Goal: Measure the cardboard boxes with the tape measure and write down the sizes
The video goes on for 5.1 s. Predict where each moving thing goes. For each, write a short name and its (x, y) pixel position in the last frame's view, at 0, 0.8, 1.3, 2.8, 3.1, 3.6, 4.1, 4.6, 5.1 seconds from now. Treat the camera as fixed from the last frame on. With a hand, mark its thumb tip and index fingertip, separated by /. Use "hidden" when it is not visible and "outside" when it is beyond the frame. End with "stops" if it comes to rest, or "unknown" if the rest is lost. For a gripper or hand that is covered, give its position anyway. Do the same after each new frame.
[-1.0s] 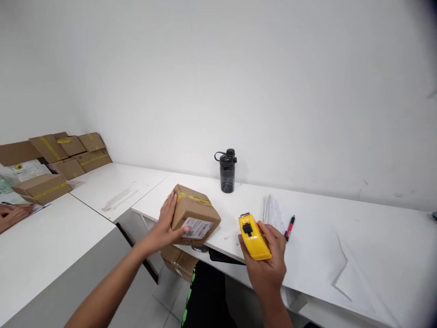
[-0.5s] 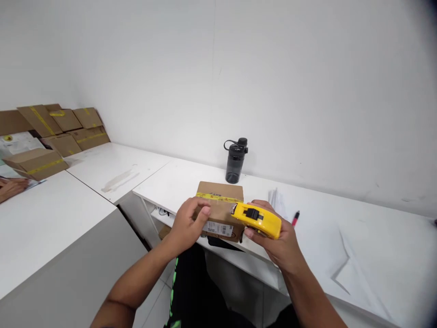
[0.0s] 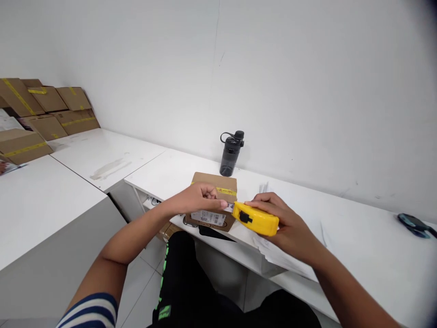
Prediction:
small cardboard box with yellow tape: (213, 200) (213, 200) (220, 260) (209, 191) stops
yellow tape measure: (256, 219) (254, 235) (230, 269) (272, 289) (276, 241) (268, 184) (253, 186) (243, 282) (264, 243)
left hand: (227, 206)/(210, 204) (193, 196)/(190, 196) (220, 275)/(217, 252) (248, 214)/(231, 235) (270, 242)/(243, 238) (194, 175)/(180, 183) (196, 171)/(186, 180) (219, 253)/(207, 266) (279, 257)/(266, 239)
right hand: (254, 225)/(244, 205) (248, 243)/(246, 228) (224, 273)/(228, 259) (266, 296)/(267, 261) (257, 247)/(269, 225) (261, 191)/(263, 173) (248, 194)/(254, 182) (235, 293)/(245, 261) (278, 249)/(261, 233)

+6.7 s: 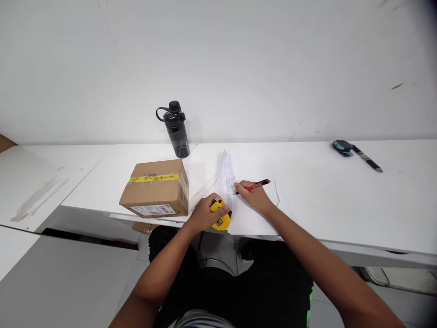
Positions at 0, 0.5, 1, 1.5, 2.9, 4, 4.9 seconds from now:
yellow tape measure: (220, 214) (220, 214) (221, 214) (219, 214) (168, 304) (209, 179) (165, 239)
red and black pen: (254, 186) (255, 186) (258, 186) (256, 184) (216, 187) stops
left hand: (229, 206)/(223, 207) (229, 205)/(221, 200) (229, 206)/(222, 203) (229, 208)/(223, 207) (149, 321)/(175, 262) (111, 192)/(120, 200) (135, 164)/(136, 168)

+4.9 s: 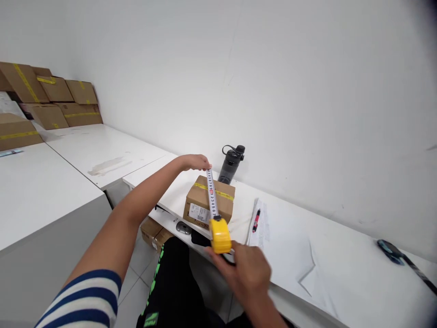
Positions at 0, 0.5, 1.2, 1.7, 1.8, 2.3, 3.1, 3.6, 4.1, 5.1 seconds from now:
small cardboard box with yellow tape: (209, 203) (209, 203) (208, 207) (210, 205) (210, 206) (203, 199) (186, 196) (176, 200) (195, 203) (224, 208)
yellow tape measure: (220, 234) (214, 215) (234, 191) (239, 184) (241, 187) (236, 191) (195, 171) (170, 174) (189, 176) (258, 192)
left hand: (212, 170)/(207, 173) (223, 181)/(218, 184) (224, 177)/(216, 182) (223, 175)/(218, 182) (222, 173)/(221, 179) (215, 172)/(209, 181) (177, 169)/(179, 178) (166, 174)/(172, 177) (183, 180)/(181, 178) (215, 188)/(214, 185)
right hand: (215, 244)/(231, 244) (203, 217)/(218, 225) (234, 196)/(237, 200) (238, 186)/(240, 186) (243, 189)/(243, 188) (243, 188)/(238, 187) (188, 175)/(198, 173) (164, 178)/(175, 174) (186, 183)/(195, 177) (255, 198)/(257, 189)

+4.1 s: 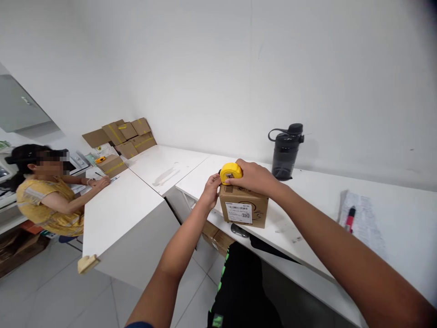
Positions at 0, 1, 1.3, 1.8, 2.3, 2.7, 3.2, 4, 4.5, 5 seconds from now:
small cardboard box with yellow tape: (244, 200) (293, 205) (295, 204) (296, 204) (300, 202) (299, 199) (303, 199) (305, 197) (304, 196) (275, 192)
yellow tape measure: (231, 173) (339, 180) (356, 180) (345, 178) (343, 171) (340, 171) (351, 175) (390, 187) (352, 198) (326, 201)
left hand: (225, 178)/(224, 176) (265, 182)/(264, 179) (268, 181)/(265, 179) (266, 178)/(263, 180) (268, 178)/(265, 180) (267, 177)/(263, 180) (272, 176)/(267, 179) (272, 174)/(268, 176) (271, 174)/(266, 176) (240, 177)/(237, 178)
right hand: (228, 181)/(237, 174) (332, 190)/(336, 175) (350, 188)/(343, 164) (342, 186)/(338, 162) (334, 182)/(352, 154) (335, 183)/(351, 165) (348, 183)/(345, 173) (380, 204)/(363, 190) (345, 214)/(328, 200) (323, 214)/(310, 201)

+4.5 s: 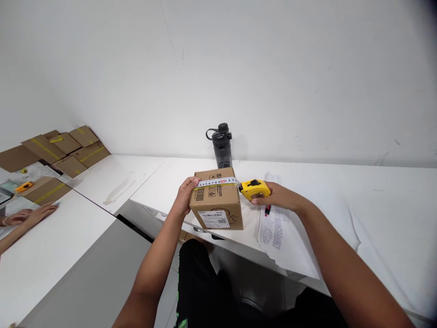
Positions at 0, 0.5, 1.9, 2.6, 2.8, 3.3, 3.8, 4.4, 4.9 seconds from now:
small cardboard box with yellow tape: (216, 200) (204, 197) (204, 198) (211, 197) (213, 198) (213, 198) (214, 203) (211, 207) (212, 207)
yellow tape measure: (255, 190) (243, 194) (244, 192) (246, 187) (247, 183) (248, 180) (249, 176) (218, 174) (206, 178)
left hand: (199, 181)/(198, 182) (177, 187)/(178, 187) (174, 191)/(175, 190) (186, 184)/(186, 184) (188, 184)/(188, 184) (189, 184)/(188, 184) (194, 185)/(196, 184) stops
right hand: (253, 203)/(245, 193) (242, 206)/(236, 196) (242, 203)/(236, 192) (243, 197)/(240, 186) (244, 194)/(245, 180) (245, 191)/(246, 177) (253, 184)/(256, 160) (223, 180)/(221, 163) (204, 188)/(205, 170)

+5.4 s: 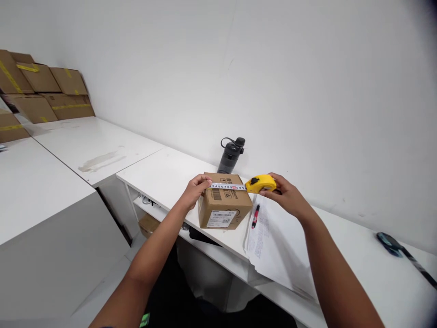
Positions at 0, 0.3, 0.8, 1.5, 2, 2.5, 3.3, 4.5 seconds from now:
small cardboard box with yellow tape: (224, 201) (224, 202) (225, 207) (223, 212) (226, 206) (225, 206) (224, 213) hidden
yellow tape measure: (261, 184) (259, 180) (227, 174) (232, 182) (260, 209) (261, 217) (226, 175) (209, 185)
left hand: (213, 182)/(211, 183) (212, 181)/(210, 182) (206, 174)/(213, 181) (224, 189)/(219, 181) (223, 189)/(216, 178) stops
right hand: (263, 192)/(263, 178) (258, 187)/(258, 174) (226, 182)/(232, 169) (228, 186)/(237, 180) (254, 213)/(263, 204) (257, 223)/(266, 213) (223, 180)/(232, 177) (210, 187)/(206, 173)

